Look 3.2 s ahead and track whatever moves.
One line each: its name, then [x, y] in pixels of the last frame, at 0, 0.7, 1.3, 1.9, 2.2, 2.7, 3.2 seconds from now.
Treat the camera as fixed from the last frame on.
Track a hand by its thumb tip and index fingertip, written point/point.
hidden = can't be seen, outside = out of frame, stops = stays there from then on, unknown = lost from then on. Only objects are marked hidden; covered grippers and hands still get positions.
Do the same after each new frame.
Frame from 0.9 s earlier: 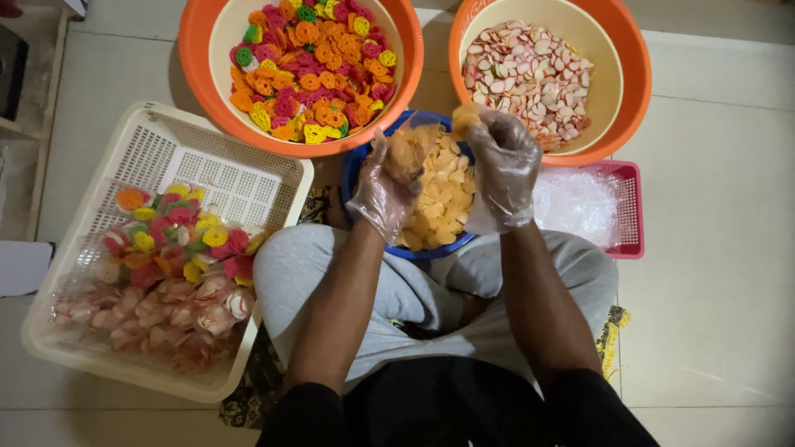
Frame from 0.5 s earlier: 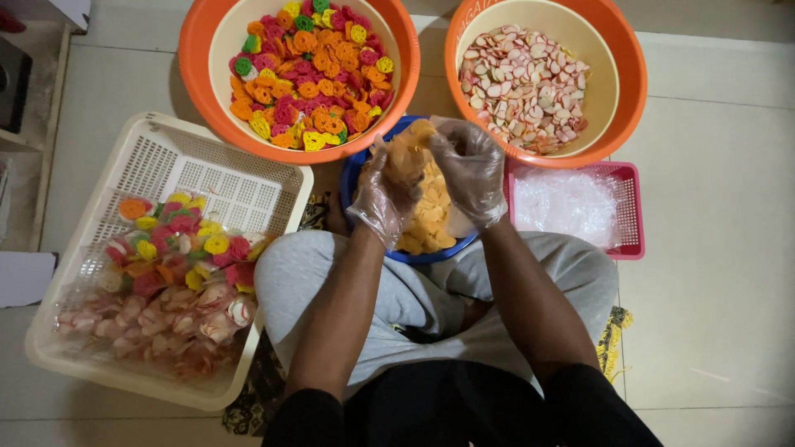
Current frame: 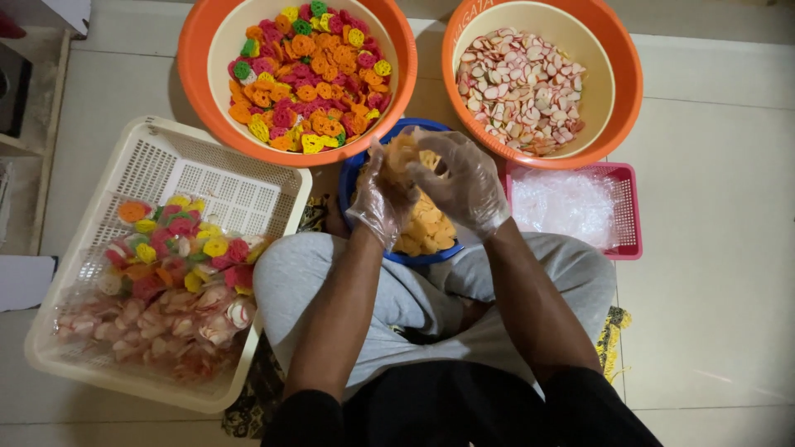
clear plastic bag of yellow crackers: [402, 159] [403, 167] [438, 161] [431, 170] [422, 173] [358, 154] [242, 180]
left hand: [378, 141]/[399, 148] [380, 140]/[402, 147] [421, 162]/[418, 127] [442, 142]/[436, 139] [413, 149]/[397, 136] [358, 165]/[337, 153] [238, 178]/[240, 171]
right hand: [410, 161]/[415, 144] [410, 177]/[413, 152] [456, 146]/[444, 140] [445, 171]/[448, 128] [433, 163]/[432, 150] [372, 154]/[369, 145] [244, 169]/[244, 189]

